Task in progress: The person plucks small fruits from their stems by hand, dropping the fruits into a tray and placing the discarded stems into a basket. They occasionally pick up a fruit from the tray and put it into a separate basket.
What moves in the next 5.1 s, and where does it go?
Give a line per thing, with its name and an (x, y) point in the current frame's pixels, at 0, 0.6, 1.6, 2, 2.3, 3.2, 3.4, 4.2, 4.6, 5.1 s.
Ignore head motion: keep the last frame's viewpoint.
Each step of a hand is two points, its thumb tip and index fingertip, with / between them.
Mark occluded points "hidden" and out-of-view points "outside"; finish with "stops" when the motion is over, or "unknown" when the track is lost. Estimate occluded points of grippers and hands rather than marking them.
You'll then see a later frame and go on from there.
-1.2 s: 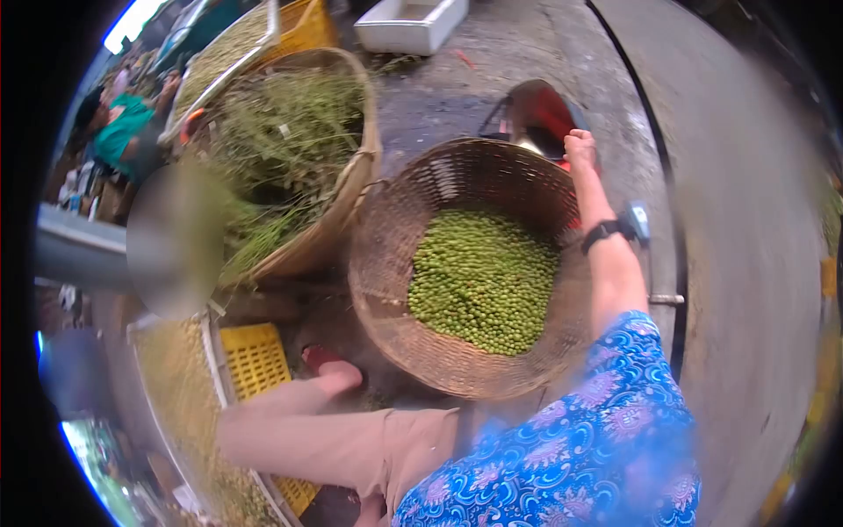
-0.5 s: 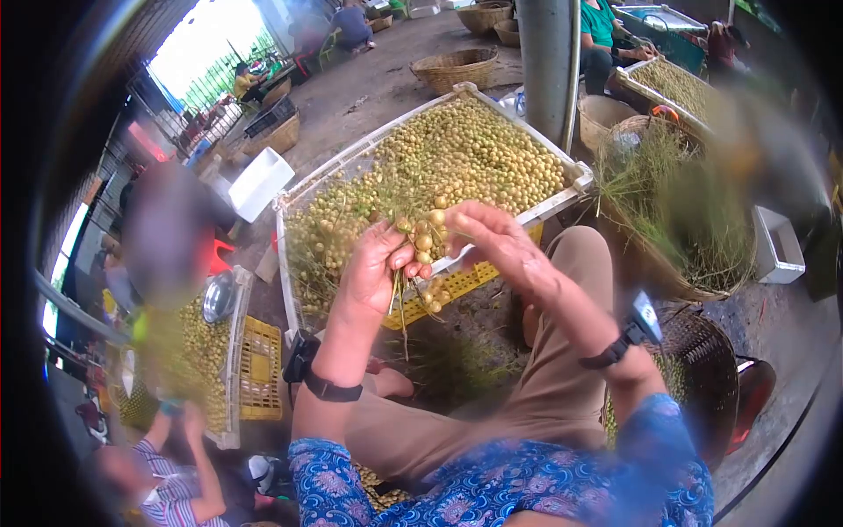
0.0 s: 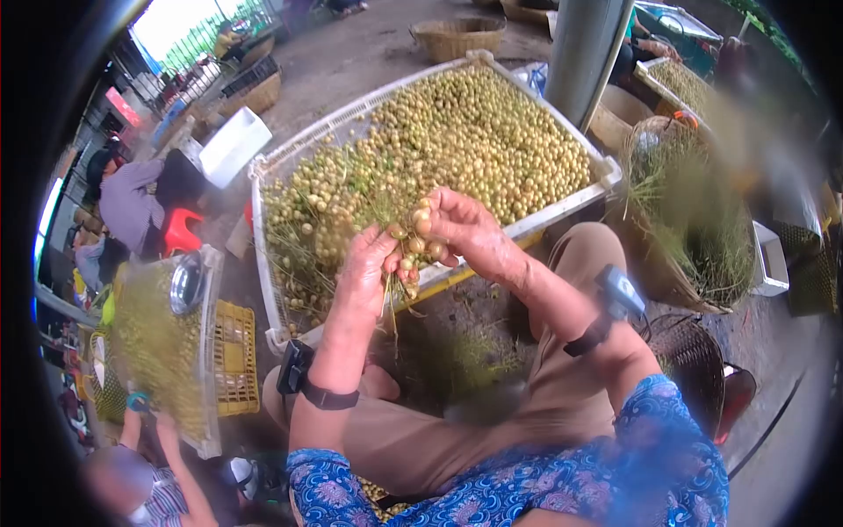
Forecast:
bunch of stems with small yellow fruits: (406, 246) (397, 256) (396, 252) (387, 254) (384, 253) (389, 253) (395, 255) (383, 254) (366, 253) (378, 253)
left hand: (394, 224)/(402, 233) (378, 242)/(392, 247) (391, 237)/(399, 246) (376, 236)/(387, 237) (374, 238)/(384, 234) (382, 233)/(393, 239) (388, 233)/(395, 240) (378, 230)/(385, 232) (357, 224)/(360, 239) (375, 228)/(378, 237)
right hand: (424, 223)/(426, 222) (403, 223)/(399, 229) (411, 210)/(415, 213) (439, 206)/(439, 215) (427, 222)/(428, 228) (420, 246)/(413, 240) (406, 248)/(407, 243) (389, 235)/(391, 228) (398, 229)/(398, 237) (397, 243)/(398, 238)

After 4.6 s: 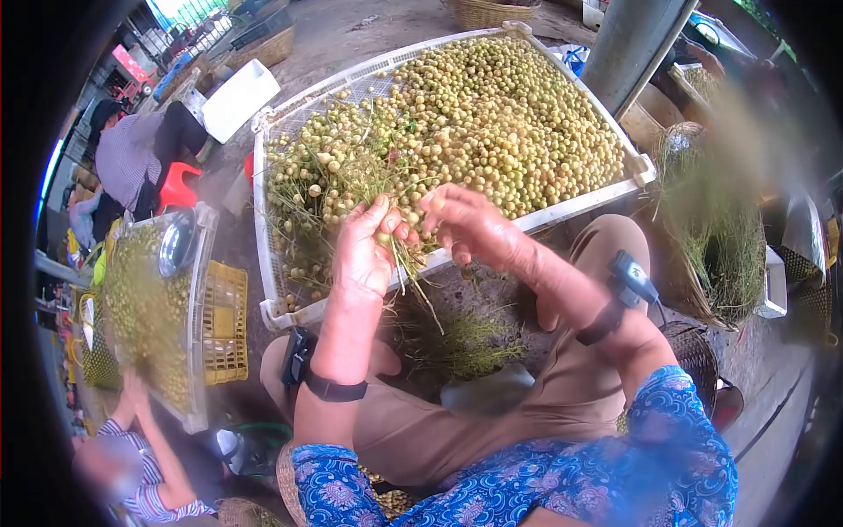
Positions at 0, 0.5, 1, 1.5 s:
left hand: (382, 193)/(384, 211) (404, 200)/(407, 211) (383, 197)/(391, 191) (372, 201)/(377, 190)
right hand: (432, 204)/(430, 212) (431, 221)/(432, 214) (405, 226)/(412, 222) (423, 212)/(430, 216)

